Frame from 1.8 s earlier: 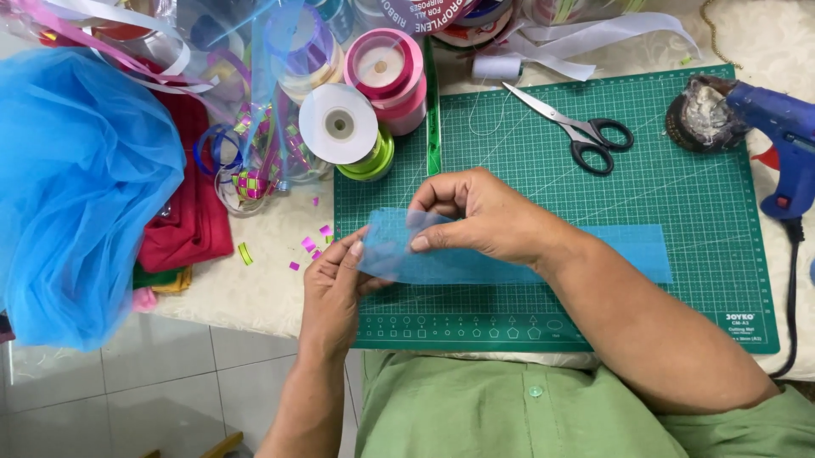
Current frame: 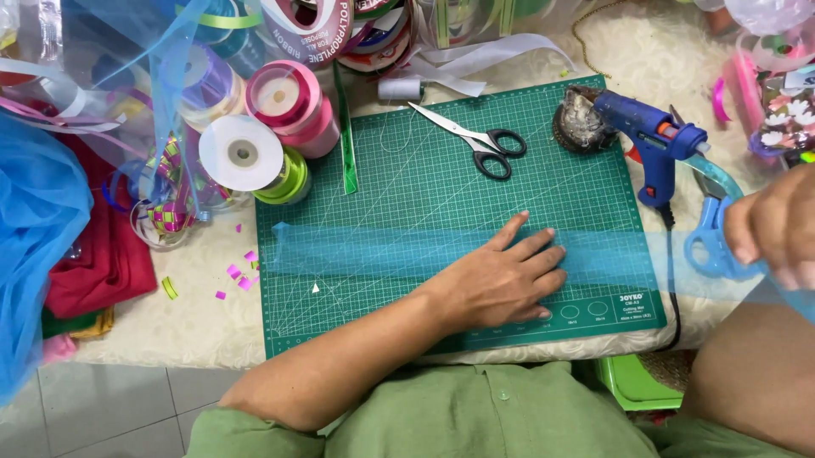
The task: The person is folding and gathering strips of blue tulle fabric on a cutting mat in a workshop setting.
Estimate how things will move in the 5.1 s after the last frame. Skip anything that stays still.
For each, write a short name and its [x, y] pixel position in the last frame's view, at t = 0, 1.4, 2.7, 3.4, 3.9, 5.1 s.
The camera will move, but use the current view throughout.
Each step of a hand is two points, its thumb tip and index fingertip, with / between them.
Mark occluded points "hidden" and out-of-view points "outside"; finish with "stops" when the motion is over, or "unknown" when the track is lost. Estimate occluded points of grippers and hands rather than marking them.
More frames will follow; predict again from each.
blue tulle strip: [586, 258] [476, 251] [469, 252] [465, 254] [464, 254] [399, 252]
left hand: [549, 317]/[562, 274] [511, 329]/[524, 251] [510, 331]/[516, 242] [380, 283]/[374, 212] [290, 227]/[256, 234] [375, 275]/[366, 240]
right hand: outside/[814, 246] [534, 251]/[521, 234] [506, 314]/[517, 241] [500, 331]/[516, 242] [502, 332]/[516, 243] [444, 325]/[449, 239]

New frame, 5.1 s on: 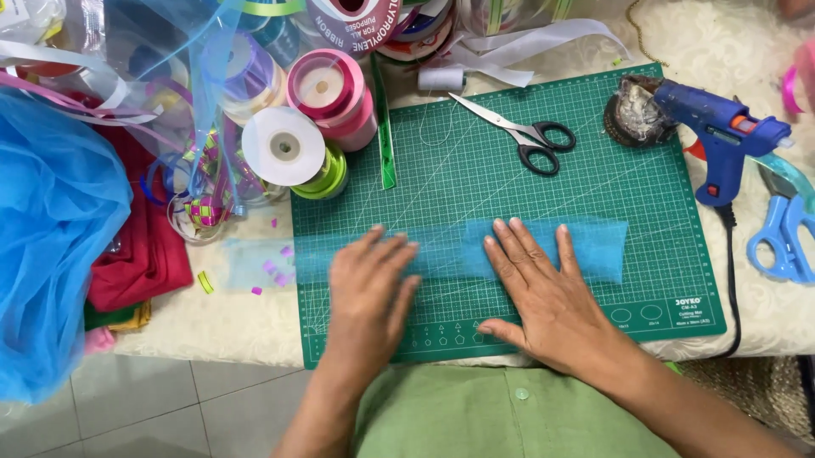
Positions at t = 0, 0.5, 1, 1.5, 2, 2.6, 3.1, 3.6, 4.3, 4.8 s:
left hand: [409, 275]/[402, 240] [482, 300]/[487, 241] [482, 303]/[480, 234] [481, 303]/[476, 234] [484, 310]/[488, 245] [480, 309]/[481, 239] [483, 315]/[478, 239] [459, 319]/[456, 225] [229, 284]/[254, 292] [271, 247]/[263, 284]
right hand: [477, 327]/[485, 239] [582, 275]/[568, 217] [609, 258]/[609, 211] [632, 242]/[620, 199] [603, 258]/[611, 196] [478, 318]/[483, 239] [470, 318]/[480, 234] [453, 328]/[462, 235] stops

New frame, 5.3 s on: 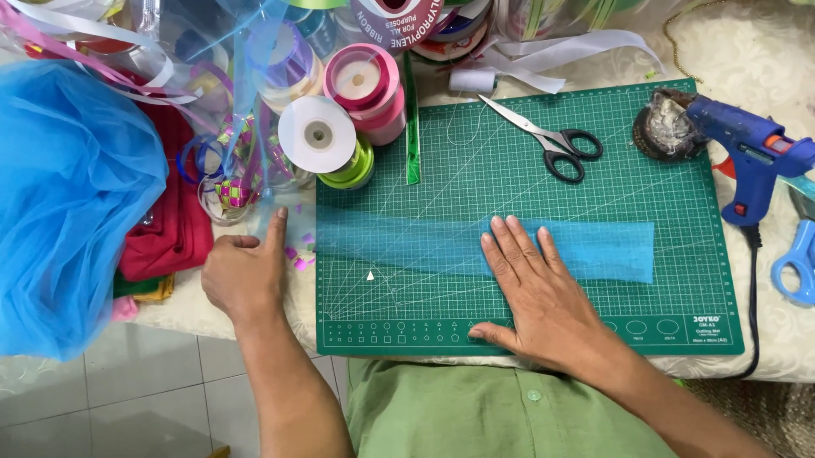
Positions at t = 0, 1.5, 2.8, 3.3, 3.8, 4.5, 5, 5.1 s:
blue tulle strip: [452, 246] [450, 244] [440, 250] [438, 248] [434, 248] stops
left hand: [278, 208]/[255, 245] [274, 255]/[241, 224] [246, 257]/[257, 232] [237, 232]/[234, 222] [227, 229]/[215, 212] [247, 248]/[223, 214] [274, 243]/[238, 229] [281, 240]/[229, 228]
right hand: [467, 331]/[482, 235] [464, 334]/[468, 240] stops

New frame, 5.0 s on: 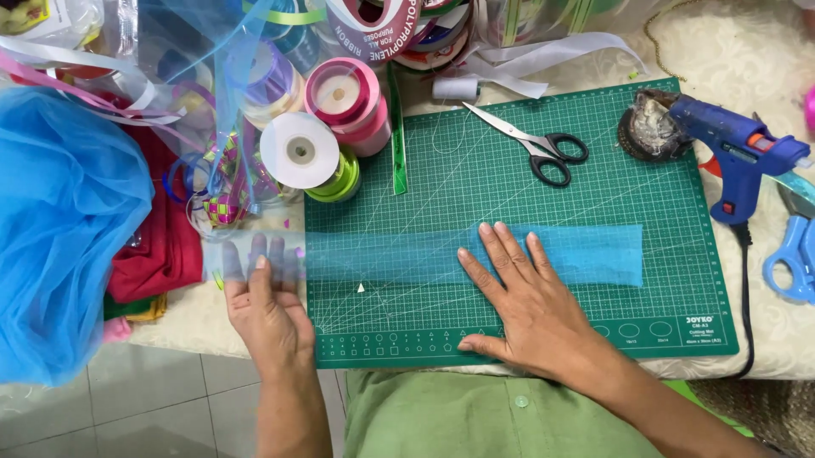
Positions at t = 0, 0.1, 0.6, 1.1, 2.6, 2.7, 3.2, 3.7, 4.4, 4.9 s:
blue tulle strip: [424, 256] [421, 255] [421, 255] [421, 254] [485, 254] [485, 253] [490, 254] stops
left hand: [262, 260]/[227, 246] [269, 257]/[217, 247] [288, 256]/[228, 248] [342, 255]/[261, 241] [412, 269]/[440, 232] [414, 269]/[441, 232] [420, 268]/[445, 232] [390, 265]/[371, 219] [379, 290]/[344, 221] [465, 270]/[424, 220]
right hand: [458, 343]/[458, 250] [457, 343]/[458, 249] [457, 343]/[458, 248] [457, 343]/[458, 248] [461, 348]/[487, 233] stops

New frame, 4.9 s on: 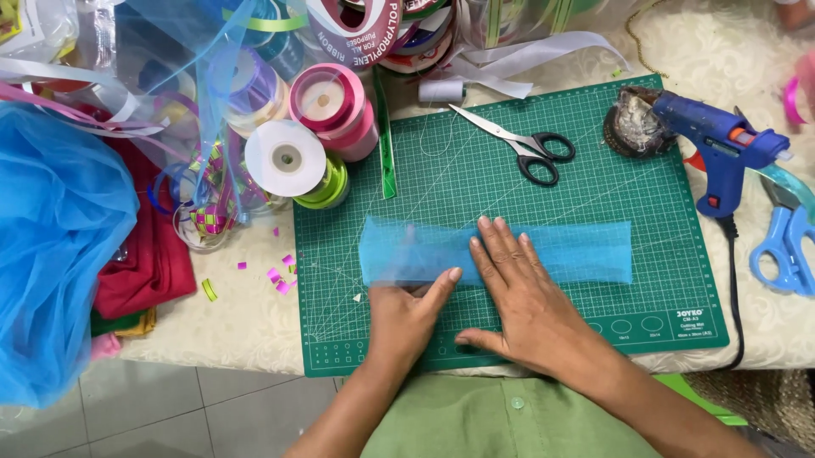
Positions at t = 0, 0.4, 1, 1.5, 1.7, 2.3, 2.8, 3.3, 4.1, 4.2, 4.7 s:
blue tulle strip: [484, 254] [468, 257] [462, 260] [465, 258] [468, 259] [474, 258] [474, 259] [471, 258] [465, 264] stops
left hand: [455, 272]/[412, 223] [420, 267]/[387, 228] [374, 273]/[307, 237] [467, 319]/[451, 244] [470, 319]/[452, 244] [481, 331]/[460, 245] [480, 334]/[463, 249] [479, 338]/[463, 251] [479, 347]/[467, 256] stops
right hand: [452, 339]/[470, 237] [455, 340]/[469, 241] [448, 343]/[444, 256] [450, 342]/[452, 252] [498, 304]/[489, 250] [594, 261]/[544, 242] [602, 263]/[557, 238] [537, 267]/[526, 226] [466, 239]/[465, 240] stops

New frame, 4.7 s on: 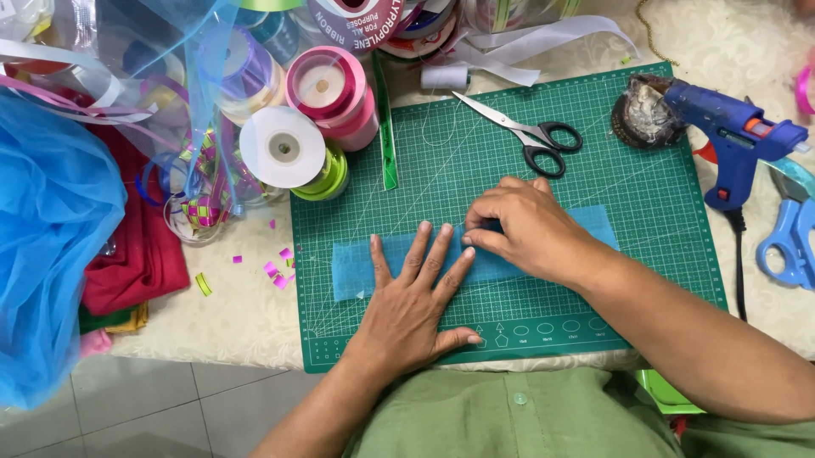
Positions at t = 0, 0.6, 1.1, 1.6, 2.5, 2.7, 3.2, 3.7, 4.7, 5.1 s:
blue tulle strip: [476, 260] [476, 258] [469, 252] [473, 249] [480, 250] [481, 247] [481, 245] [469, 245] [434, 250] [388, 260]
left hand: [487, 343]/[474, 251] [485, 341]/[468, 247] [485, 342]/[458, 238] [483, 342]/[458, 239] [489, 346]/[468, 242] [490, 346]/[468, 240] [494, 343]/[469, 237] [493, 341]/[465, 264] [479, 343]/[461, 254] [320, 281]/[330, 260]
right hand: [469, 236]/[472, 238] [468, 233]/[473, 230] [468, 277]/[481, 271] [468, 269]/[480, 273] [575, 246]/[618, 186] [573, 248]/[617, 193] [546, 244]/[549, 198] [480, 263]/[518, 199] [433, 296]/[459, 212] [401, 314]/[404, 238]

